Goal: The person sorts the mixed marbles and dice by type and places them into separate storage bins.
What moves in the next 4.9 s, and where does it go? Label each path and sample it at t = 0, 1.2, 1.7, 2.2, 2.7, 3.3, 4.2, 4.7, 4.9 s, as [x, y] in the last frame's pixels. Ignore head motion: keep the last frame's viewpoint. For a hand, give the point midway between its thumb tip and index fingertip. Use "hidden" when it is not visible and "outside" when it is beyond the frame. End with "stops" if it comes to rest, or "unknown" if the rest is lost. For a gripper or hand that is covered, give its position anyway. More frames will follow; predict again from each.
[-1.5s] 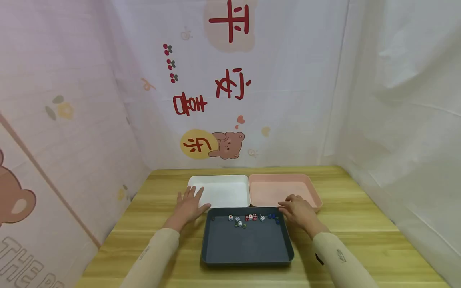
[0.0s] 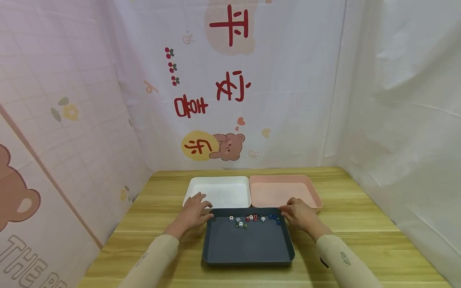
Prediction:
clear glass marble: hidden hidden [215, 218] [210, 203] [214, 191] [219, 190] [245, 203] hidden hidden
left hand: [212, 214] [213, 222] [214, 219] [209, 204] [213, 194] [218, 192] [219, 193] [221, 196] [222, 199]

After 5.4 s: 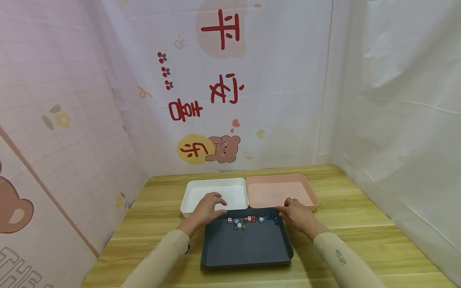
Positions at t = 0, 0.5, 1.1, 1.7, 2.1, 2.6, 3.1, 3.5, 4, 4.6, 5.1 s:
green glass marble: [235, 228] [235, 228] [235, 228] [236, 226] [236, 226] [234, 222] [232, 214] [227, 207] [225, 198] [213, 189] [220, 197]
left hand: [227, 210] [231, 221] [235, 227] [236, 230] [235, 230] [234, 225] [232, 217] [227, 210] [224, 200] [213, 192] [216, 190]

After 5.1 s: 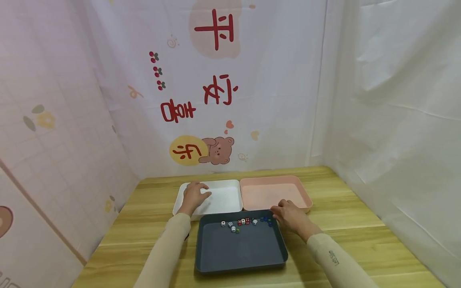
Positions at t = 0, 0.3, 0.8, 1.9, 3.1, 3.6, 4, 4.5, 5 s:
yellow-green glass marble: [238, 231] [238, 231] [238, 231] [238, 231] [238, 231] [238, 229] [238, 230] [238, 228] [231, 218]
left hand: [209, 193] [210, 192] [212, 193] [218, 207] [235, 226] [239, 231] [239, 233] [238, 230] [232, 220]

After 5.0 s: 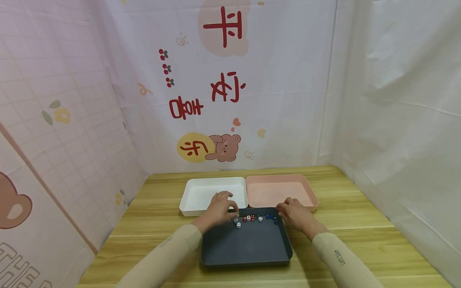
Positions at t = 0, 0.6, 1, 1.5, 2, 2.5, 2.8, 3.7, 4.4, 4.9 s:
yellow-green glass marble: [238, 213] [227, 200] [224, 193] [218, 187] [213, 186] [231, 185] [241, 185] stops
left hand: [238, 216] [227, 203] [223, 197] [217, 189] [213, 189] [215, 191] [213, 190] [208, 197] [208, 211] [208, 219]

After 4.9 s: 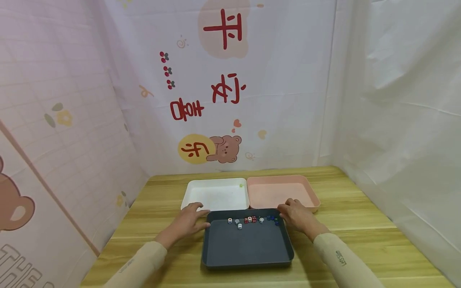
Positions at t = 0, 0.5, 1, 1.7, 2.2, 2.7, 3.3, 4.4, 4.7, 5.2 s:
white die: [240, 226] [240, 226] [240, 226] [240, 226] [240, 226] [240, 226] [240, 226] [239, 224] [241, 214] [252, 200]
right hand: [281, 214] [281, 213] [281, 213] [281, 212] [274, 209] [257, 211] [241, 221] [239, 226] [242, 217] [254, 203]

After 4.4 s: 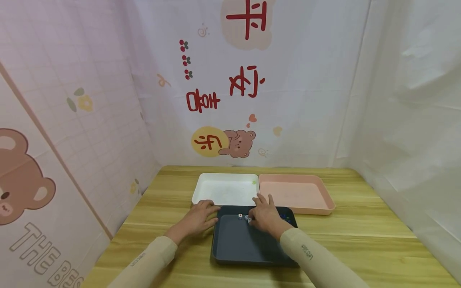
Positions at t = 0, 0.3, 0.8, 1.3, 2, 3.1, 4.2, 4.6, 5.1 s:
white die: [250, 221] [253, 212] [265, 198] [280, 194] [274, 199] stops
right hand: [250, 223] [254, 215] [267, 202] [281, 197] [278, 195] [276, 186] [276, 220] stops

